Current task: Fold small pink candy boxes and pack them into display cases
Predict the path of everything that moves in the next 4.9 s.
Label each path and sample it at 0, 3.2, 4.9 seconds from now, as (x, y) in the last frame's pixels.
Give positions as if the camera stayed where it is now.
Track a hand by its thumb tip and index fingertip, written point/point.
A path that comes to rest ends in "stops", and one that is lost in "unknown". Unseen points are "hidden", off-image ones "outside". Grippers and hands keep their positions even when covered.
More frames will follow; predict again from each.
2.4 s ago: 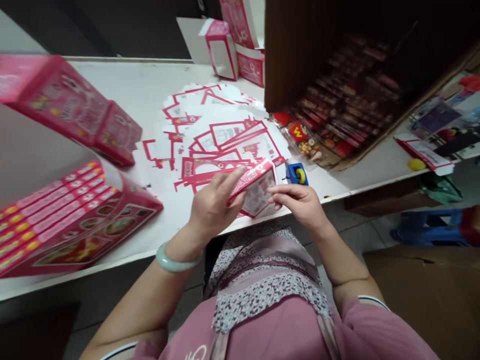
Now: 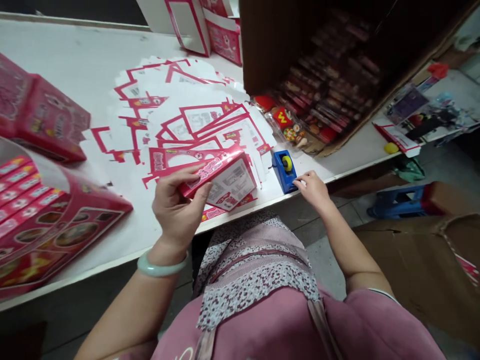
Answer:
pink candy box: (223, 180) (242, 172) (240, 171)
right hand: (296, 179)/(295, 179) (237, 199)/(235, 194) (242, 191)/(238, 190)

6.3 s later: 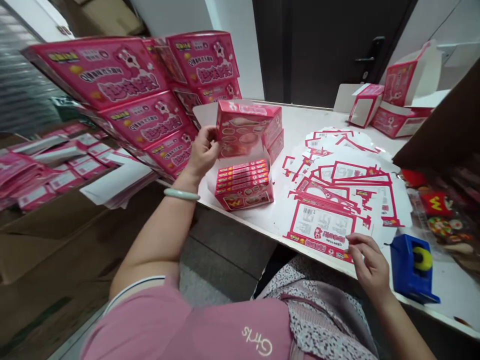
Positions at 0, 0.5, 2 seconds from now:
pink candy box: (244, 130) (245, 164) (279, 175)
left hand: (227, 143)/(226, 132) (249, 160)/(245, 161) (351, 263)/(361, 255)
right hand: (351, 248)/(346, 255) (355, 243)/(351, 257) (346, 253)/(344, 273)

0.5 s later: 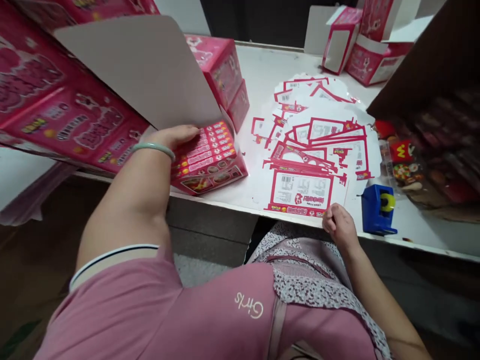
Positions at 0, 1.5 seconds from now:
pink candy box: (199, 135) (238, 143)
left hand: (202, 128)/(196, 130) (331, 226)/(341, 218)
right hand: (332, 205)/(329, 218) (325, 216)/(323, 234)

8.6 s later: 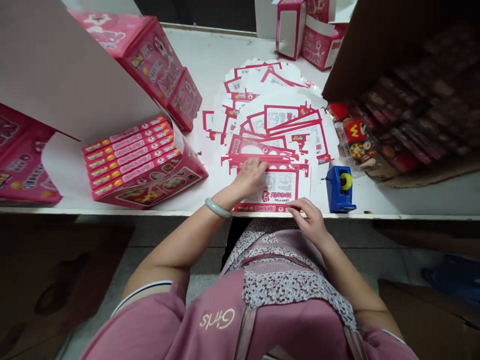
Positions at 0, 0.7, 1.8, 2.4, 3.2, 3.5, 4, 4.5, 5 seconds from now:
pink candy box: (270, 188) (292, 178) (272, 176) (263, 106) (283, 173) (300, 180) (290, 187) (280, 192) (265, 196)
clear plastic candy tray: (360, 140) (360, 140) (360, 140) (386, 128) (276, 170) hidden hidden hidden hidden
left hand: (264, 183)/(266, 171) (281, 180)/(285, 169) (270, 178)/(268, 162) (264, 153)/(257, 103) (283, 192)/(298, 166) (281, 186)/(266, 147) (272, 181)/(273, 164) (268, 186)/(266, 177) (256, 195)/(258, 189)
right hand: (293, 209)/(286, 207) (308, 159)/(315, 156) (296, 169)/(294, 167) (397, 139)/(402, 122) (325, 182)/(324, 185) (322, 180)/(333, 151) (320, 173)/(311, 176) (304, 181)/(306, 177) (294, 201)/(281, 194)

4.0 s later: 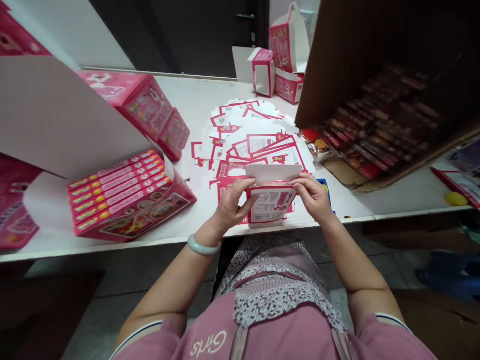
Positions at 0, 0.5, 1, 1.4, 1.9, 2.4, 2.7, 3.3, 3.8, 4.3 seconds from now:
pink candy box: (270, 198) (262, 203) (250, 207) (265, 190) (280, 194) (283, 200) (277, 196) (273, 196) (270, 195) (272, 201)
left hand: (255, 196)/(254, 181) (251, 200)/(249, 192) (242, 209)/(243, 203) (247, 195)/(242, 185) (267, 199)/(267, 187) (271, 199)/(283, 185) (267, 192)/(277, 181) unknown
right hand: (294, 184)/(287, 188) (281, 192)/(282, 189) (275, 210)/(263, 205) (338, 203)/(336, 202) (331, 212)/(329, 214) (291, 203)/(285, 189) (280, 186)/(286, 160) unknown

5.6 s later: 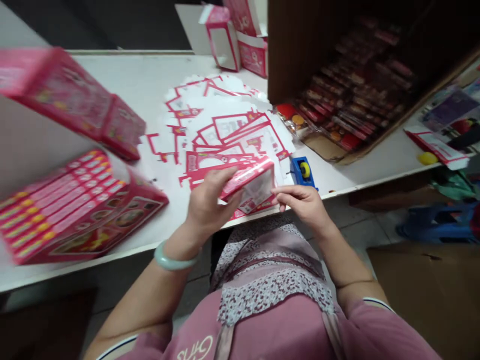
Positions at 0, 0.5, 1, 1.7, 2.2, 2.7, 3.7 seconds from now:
pink candy box: (250, 184) (246, 185) outside (46, 171) (66, 181) (87, 159) (87, 159)
flat pink candy box blank: (229, 198) (229, 198) (229, 198) (229, 198) (229, 198) (230, 198) (218, 164)
left hand: (238, 191)/(238, 172) (203, 187)/(201, 172) outside (45, 176)/(47, 173) (83, 169)/(82, 181) (94, 156)/(67, 157) (180, 154)/(184, 160)
right hand: (276, 196)/(269, 192) (272, 186)/(278, 167) (110, 176)/(65, 144) (62, 204)/(65, 189) (136, 195)/(101, 196) (244, 195)/(238, 181) (229, 181)/(220, 179)

